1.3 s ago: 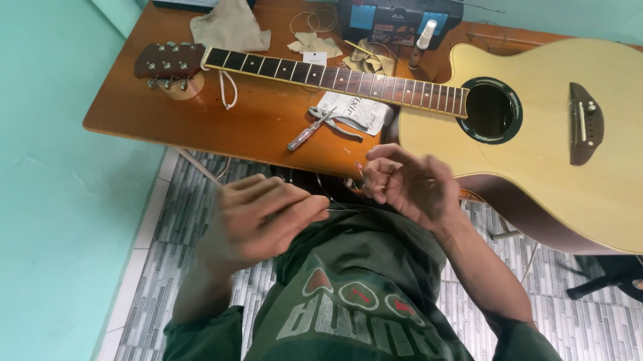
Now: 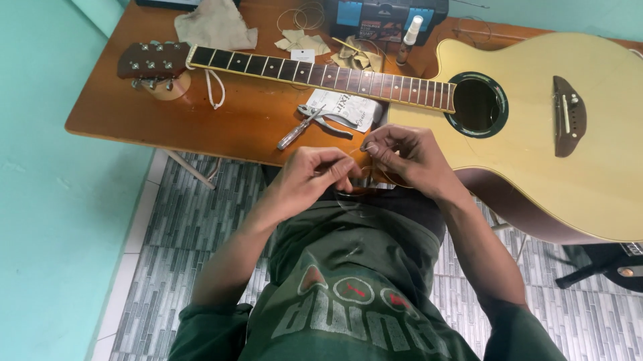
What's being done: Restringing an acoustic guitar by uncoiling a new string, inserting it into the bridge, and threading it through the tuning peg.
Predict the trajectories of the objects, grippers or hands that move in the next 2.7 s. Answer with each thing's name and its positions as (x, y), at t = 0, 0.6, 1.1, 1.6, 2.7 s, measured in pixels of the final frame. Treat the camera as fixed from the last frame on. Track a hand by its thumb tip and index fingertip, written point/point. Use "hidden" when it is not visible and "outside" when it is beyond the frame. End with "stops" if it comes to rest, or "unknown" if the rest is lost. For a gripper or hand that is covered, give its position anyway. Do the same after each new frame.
coiled metal guitar string: (366, 178) (356, 178) (369, 179) (361, 179) (353, 159)
left hand: (353, 160)/(358, 168) (312, 127)/(330, 144) (330, 138)/(346, 156) (309, 128)/(329, 137) (314, 131)/(329, 128)
right hand: (365, 146)/(363, 145) (369, 180)/(396, 106) (386, 151)/(383, 142) (373, 206)/(402, 115) (367, 162)/(403, 139)

